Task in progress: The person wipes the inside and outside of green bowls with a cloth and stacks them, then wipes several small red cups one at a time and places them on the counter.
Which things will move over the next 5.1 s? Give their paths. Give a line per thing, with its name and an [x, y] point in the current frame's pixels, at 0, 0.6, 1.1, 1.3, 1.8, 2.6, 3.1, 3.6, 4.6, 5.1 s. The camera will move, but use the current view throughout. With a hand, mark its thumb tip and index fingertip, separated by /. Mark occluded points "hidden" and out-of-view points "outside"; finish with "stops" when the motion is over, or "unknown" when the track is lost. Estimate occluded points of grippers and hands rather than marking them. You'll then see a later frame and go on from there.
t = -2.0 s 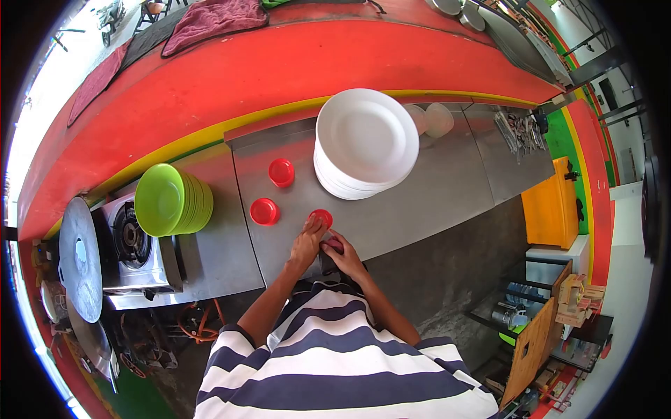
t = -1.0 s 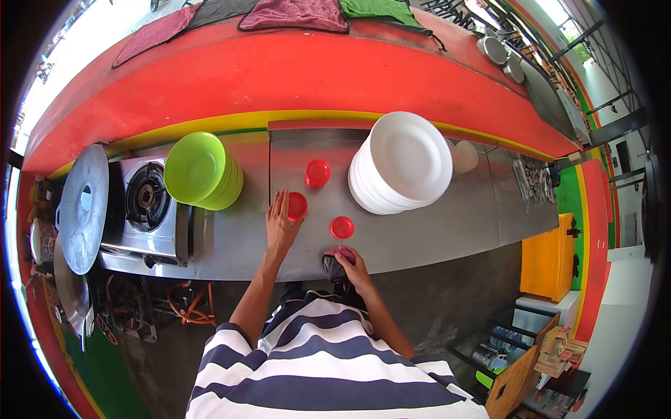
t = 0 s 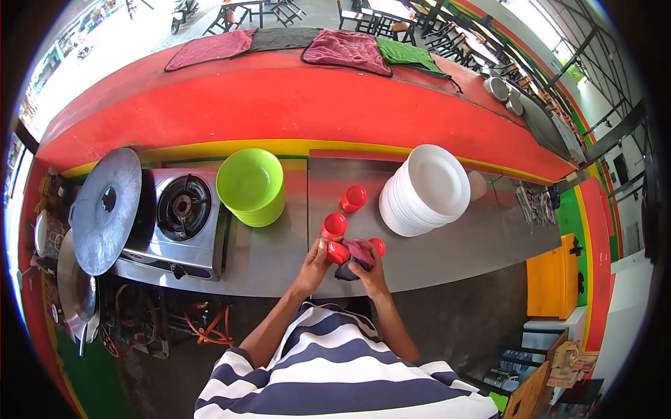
pink and grey cloth: [355, 259] [331, 270] [344, 274] [356, 253] [342, 258] [375, 250] [380, 264] [430, 252] [403, 293] [401, 291]
small red cup: [337, 252] [333, 254] [329, 255] [328, 256] [333, 265] [338, 258] [368, 263] [416, 245] [396, 284] [391, 280]
left hand: [322, 242]/[338, 236] [318, 246]/[339, 245] [328, 245]/[346, 248] [316, 240]/[335, 240] [332, 240]/[341, 234] [327, 235]/[355, 232] [370, 238]/[383, 239] [410, 231]/[415, 233] [398, 270]/[398, 272] [379, 266]/[389, 267]
right hand: [350, 263]/[357, 243] [329, 270]/[329, 253] [344, 268]/[339, 253] [367, 251]/[360, 233] [330, 278]/[340, 245] [388, 262]/[378, 242] [368, 280]/[382, 269] [426, 253]/[431, 245] [407, 290]/[402, 272] [407, 286]/[400, 267]

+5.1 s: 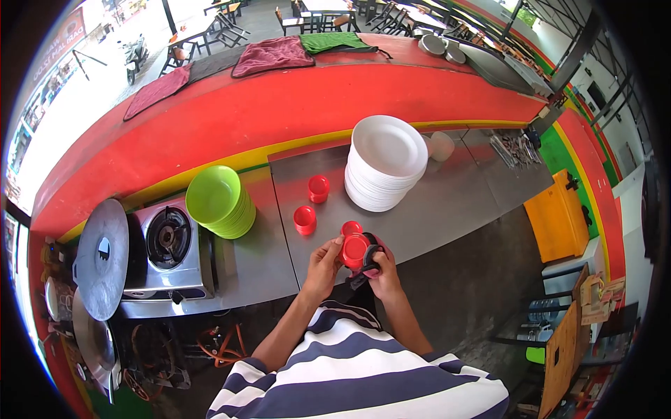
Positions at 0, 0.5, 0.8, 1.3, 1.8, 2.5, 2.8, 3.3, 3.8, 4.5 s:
pink and grey cloth: [370, 260] [359, 258] [347, 251] [345, 249] [351, 244] [346, 269] [342, 264] [336, 274] [366, 258] [378, 241]
small red cup: [355, 250] [341, 251] [327, 243] [327, 252] [335, 242] [330, 266] [329, 271] [314, 248] [352, 237] [353, 228]
left hand: [338, 239]/[351, 239] [322, 239]/[336, 241] [308, 237]/[321, 237] [320, 236]/[329, 241] [321, 236]/[335, 234] [325, 250]/[335, 257] [315, 260]/[328, 263] [305, 250]/[313, 250] [353, 246]/[356, 242] [362, 236]/[360, 230]
right hand: [373, 253]/[364, 236] [359, 251]/[356, 242] [338, 248]/[342, 239] [340, 247]/[343, 240] [347, 236]/[349, 231] [341, 262]/[340, 255] [345, 258]/[337, 247] [342, 256]/[331, 257] [365, 240]/[359, 237] [372, 225]/[368, 228]

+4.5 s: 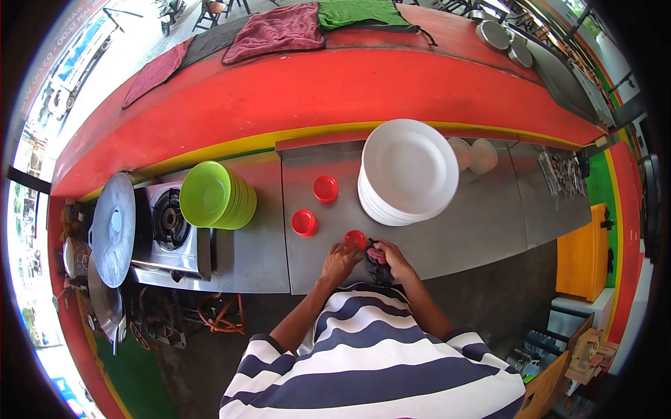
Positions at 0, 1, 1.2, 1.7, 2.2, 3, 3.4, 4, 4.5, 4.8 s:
pink and grey cloth: [377, 263] [339, 284] [347, 281] [300, 243] [290, 280] [279, 287] [287, 283] [281, 282] [271, 275] [277, 281]
small red cup: [304, 221] [302, 220] [289, 219] [293, 251] [287, 268] [274, 274] [281, 272] [283, 266] hidden hidden
left hand: [360, 256]/[359, 249] [308, 232]/[294, 210] [294, 229]/[284, 210] [267, 237]/[292, 238] [277, 247]/[287, 266] [259, 255]/[269, 276] [263, 255]/[280, 267] [260, 253]/[277, 260] [260, 260]/[271, 240] [260, 272]/[265, 239]
right hand: [375, 245]/[371, 246] [349, 273]/[349, 281] [355, 267]/[355, 277] [302, 249]/[302, 234] [279, 277]/[287, 259] [266, 284]/[275, 266] [275, 277]/[283, 263] [278, 286]/[284, 259] [265, 280]/[272, 270] [264, 283]/[275, 270]

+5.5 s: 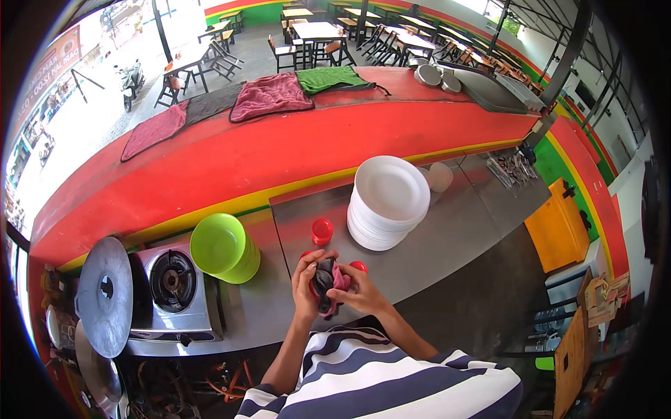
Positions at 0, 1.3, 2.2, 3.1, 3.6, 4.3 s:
pink and grey cloth: [329, 283] [345, 287] [347, 304] [347, 313] [367, 305] [389, 283]
small red cup: hidden [326, 290] [334, 303] [333, 309] [353, 308] [359, 268]
left hand: [313, 267]/[323, 253] [328, 282]/[327, 281] [330, 303]/[335, 297] [330, 301]/[334, 297] [357, 299]/[355, 293] [365, 274]/[364, 273]
right hand: [328, 297]/[326, 275] [340, 287]/[336, 272] [345, 305]/[341, 292] [345, 314]/[338, 305] [366, 298]/[359, 297] [391, 274]/[387, 275]

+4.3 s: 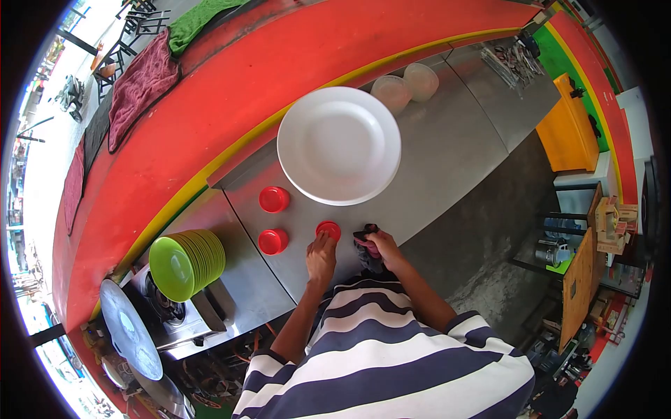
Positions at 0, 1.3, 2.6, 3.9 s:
pink and grey cloth: [367, 246] [363, 281] [351, 329] [426, 359]
small red cup: [273, 241] [271, 243] hidden [405, 363]
left hand: [335, 244]/[333, 242] [270, 255]/[268, 250] [330, 344]/[350, 321] [418, 373]/[415, 356]
right hand: [367, 235]/[363, 234] [375, 269]/[370, 261] [345, 334]/[345, 327] [426, 355]/[417, 357]

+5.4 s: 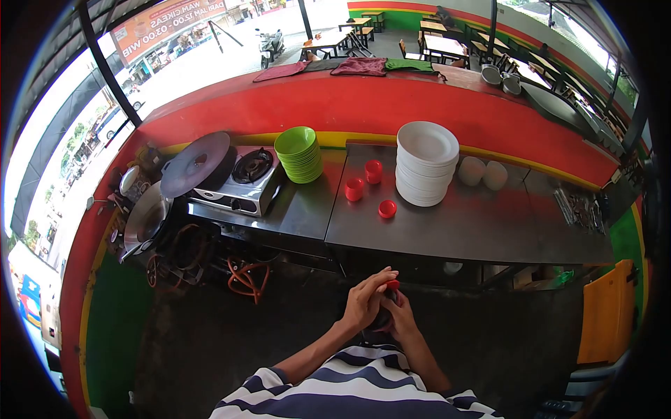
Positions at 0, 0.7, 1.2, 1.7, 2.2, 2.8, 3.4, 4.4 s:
pink and grey cloth: [383, 314] [386, 287] [409, 287] [413, 286] [418, 277] [426, 262] [392, 227] [405, 219]
small red cup: [391, 287] [369, 295] [391, 289] [399, 285] [405, 284] [410, 255] [389, 214] [390, 200]
left hand: [385, 285]/[392, 275] [358, 280]/[373, 273] [401, 283]/[397, 286] [397, 274]/[407, 271] [408, 265]/[412, 264] [404, 244]/[409, 248] [384, 217]/[386, 217] [388, 213]/[393, 200]
right hand: [381, 296]/[379, 287] [376, 293]/[384, 291] [401, 296]/[411, 292] [398, 297]/[414, 285] [408, 298]/[420, 280] [418, 264]/[426, 256] [396, 214]/[395, 216] [396, 218]/[405, 222]

